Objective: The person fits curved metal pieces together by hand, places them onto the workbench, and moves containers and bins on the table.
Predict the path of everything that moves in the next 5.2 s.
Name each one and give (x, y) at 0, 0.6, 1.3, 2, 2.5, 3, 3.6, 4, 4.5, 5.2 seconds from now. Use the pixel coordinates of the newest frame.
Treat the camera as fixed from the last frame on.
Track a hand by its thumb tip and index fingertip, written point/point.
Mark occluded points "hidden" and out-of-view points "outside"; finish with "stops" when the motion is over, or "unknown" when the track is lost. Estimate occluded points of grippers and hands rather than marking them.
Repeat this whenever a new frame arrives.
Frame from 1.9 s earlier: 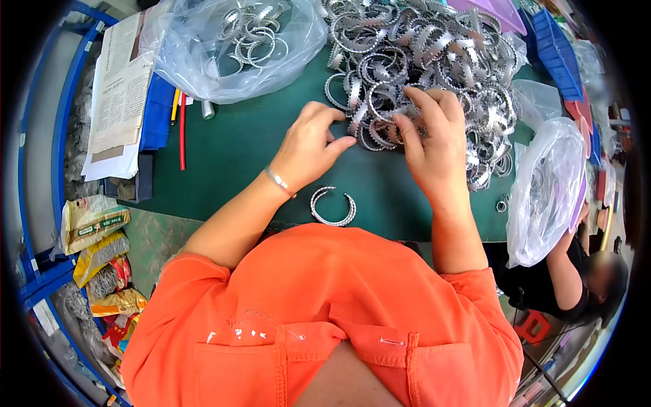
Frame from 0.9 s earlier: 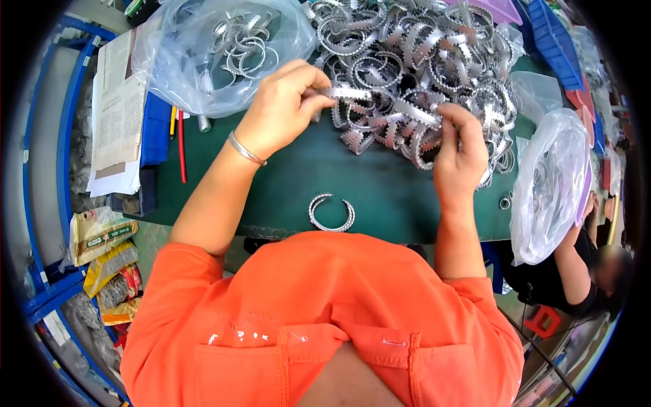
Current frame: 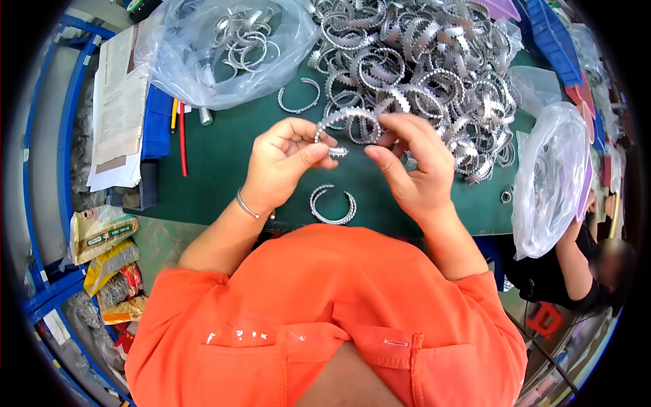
serrated silver cuff bangle: (347, 130) (352, 173) (357, 158) (347, 160) (350, 157) (351, 157) (355, 160) (350, 168) (367, 159) hidden
left hand: (320, 144)/(319, 133) (334, 167)/(341, 163) (338, 177)/(340, 155) (343, 188)/(346, 181) (326, 167)/(324, 141) (329, 173)/(332, 135) (321, 159)/(333, 143) (324, 165)/(339, 143) (343, 168)/(357, 144) (296, 114)/(297, 99)
right hand: (373, 147)/(385, 120) (390, 156)/(379, 147) (390, 154)/(378, 145) (346, 182)/(355, 162) (372, 175)/(368, 156) (375, 167)/(366, 144) (372, 172)/(381, 157) (351, 203)/(372, 156) (370, 174)/(369, 147) (377, 163)/(372, 153)

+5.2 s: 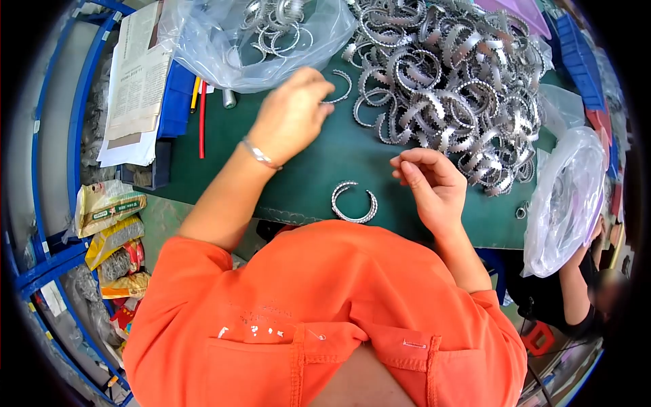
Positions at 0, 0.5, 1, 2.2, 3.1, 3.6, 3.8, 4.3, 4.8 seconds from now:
serrated silver cuff bangle: (334, 86) (377, 148) (376, 163) (372, 147) (375, 153) (379, 161) (380, 157) (371, 145) hidden
left hand: (327, 105)/(329, 91) (351, 148)/(357, 147) (351, 145)/(367, 148) (363, 149)/(366, 152) (339, 132)/(360, 139) (350, 142)/(370, 143) (349, 145)/(369, 148) (353, 155)/(358, 142) (358, 101)/(344, 93)
right hand: (407, 166)/(403, 155) (390, 162)/(393, 132) (399, 159)/(396, 140) (385, 160)/(385, 146) (409, 152)/(395, 144) (401, 179)/(404, 146) (402, 173)/(406, 142) (413, 154)/(393, 155) (402, 163)/(391, 158)

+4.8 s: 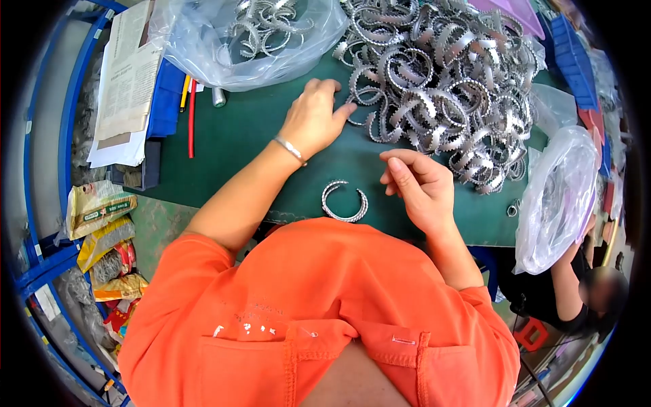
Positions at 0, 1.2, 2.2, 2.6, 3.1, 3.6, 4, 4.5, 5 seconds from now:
serrated silver cuff bangle: (361, 107) (350, 106) (360, 116) (370, 150) (363, 170) (369, 153) (372, 152) (364, 143) (378, 155)
serrated silver cuff bangle: hidden (365, 101) (334, 107) stops
left hand: (349, 99)/(334, 92) (345, 118)/(337, 105) (339, 134)/(343, 118) (348, 152)/(357, 138) (351, 166)/(358, 154) (345, 170)/(351, 147) (346, 168)/(354, 144) (354, 169)/(354, 164) (342, 154)/(359, 142)
right hand: (393, 162)/(382, 157) (395, 159)/(394, 149) (393, 160)/(396, 147) (388, 162)/(393, 138) (387, 160)/(383, 147) (398, 155)/(386, 152) (399, 153)/(387, 156) (376, 158)/(373, 153) (417, 145)/(400, 155)

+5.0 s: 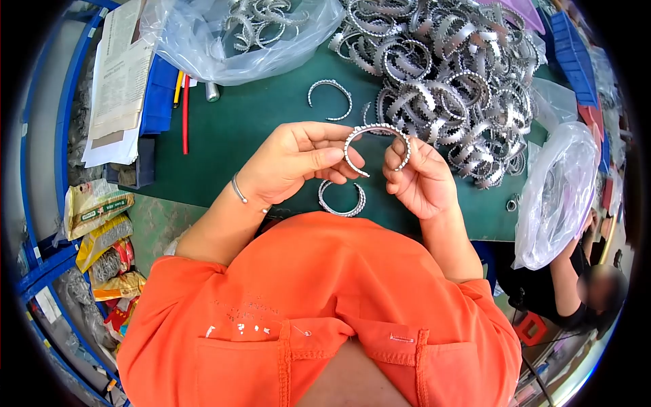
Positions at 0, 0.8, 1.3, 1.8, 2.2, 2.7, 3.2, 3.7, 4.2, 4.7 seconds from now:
serrated silver cuff bangle: (376, 149) (371, 152) (364, 156) (367, 132) (352, 92) hidden hidden hidden hidden hidden
serrated silver cuff bangle: (330, 100) (330, 100) (330, 100) (330, 100) (330, 100) (333, 107) (353, 140) (362, 155) (372, 141) (366, 155)
left hand: (339, 148)/(356, 135) (325, 137)/(349, 139) (333, 145)/(360, 159) (320, 117)/(341, 114) (338, 128)/(330, 119) (321, 90)/(322, 80) (338, 136)/(344, 125) (347, 158)/(352, 141) (344, 158)/(345, 139) (352, 175)/(362, 129)
right hand: (416, 139)/(398, 148) (411, 150)/(399, 147) (373, 163)/(386, 149) (401, 141)/(388, 127) (390, 148)/(379, 125) (377, 154)/(373, 142) (375, 157)/(379, 137) (368, 176)/(379, 147) (386, 158)/(393, 131) (376, 160)/(367, 148)

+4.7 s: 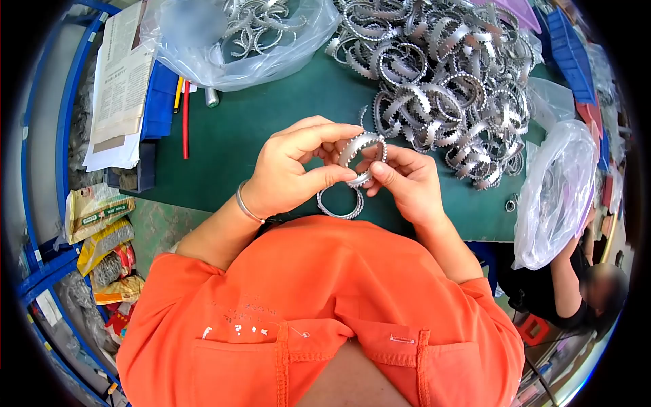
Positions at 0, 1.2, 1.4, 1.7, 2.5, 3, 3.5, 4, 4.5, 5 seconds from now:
serrated silver cuff bangle: (362, 158) (361, 145) (353, 141) (365, 137) (372, 141) (391, 151) hidden hidden hidden hidden
serrated silver cuff bangle: hidden hidden hidden hidden hidden hidden (383, 121) (395, 127) (389, 135) (378, 140)
left hand: (349, 178)/(358, 132) (341, 150)/(345, 118) (336, 143)/(342, 111) (337, 149)/(341, 111) (340, 156)/(339, 111) (357, 166)/(360, 130) (357, 129)/(366, 121) (375, 138)/(378, 130) (367, 143)/(373, 135) (357, 142)/(361, 133)
right hand: (373, 163)/(364, 151) (393, 153)/(377, 138) (377, 161)/(372, 143) (383, 160)/(398, 130) (386, 169)/(408, 132) (391, 164)/(402, 141) (413, 149)/(414, 138) (415, 152)/(416, 144) (419, 154)/(426, 140) (470, 106)/(476, 100)

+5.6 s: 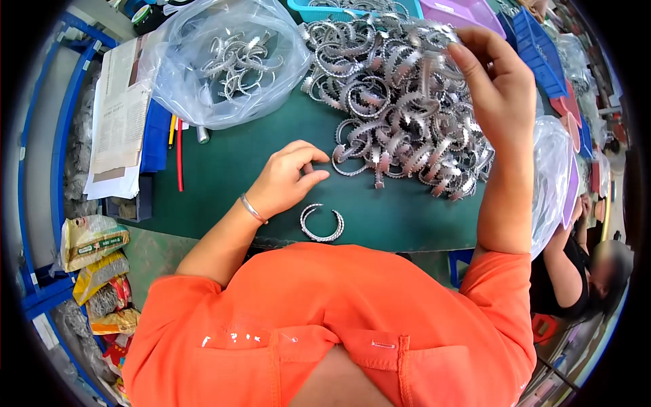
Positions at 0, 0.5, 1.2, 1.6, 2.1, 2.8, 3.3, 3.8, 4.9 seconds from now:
serrated silver cuff bangle: (351, 162) (330, 165) (338, 178) (345, 176) (335, 178) (345, 170) (348, 177) (343, 165) hidden
left hand: (322, 173)/(324, 162) (320, 170)/(318, 151) (323, 184)/(320, 172) (325, 197)/(323, 182) (336, 204)/(332, 195) (316, 188)/(320, 152) (318, 191)/(326, 159) (314, 184)/(316, 146) (234, 92)/(229, 69)
right hand: (448, 60)/(449, 48) (339, 177)/(345, 138) (350, 187)/(351, 170) (363, 173)/(361, 163) (336, 195)/(340, 179) (374, 162)/(358, 155) (355, 194)/(365, 155) (368, 170)/(357, 153) (407, 136)/(410, 125)

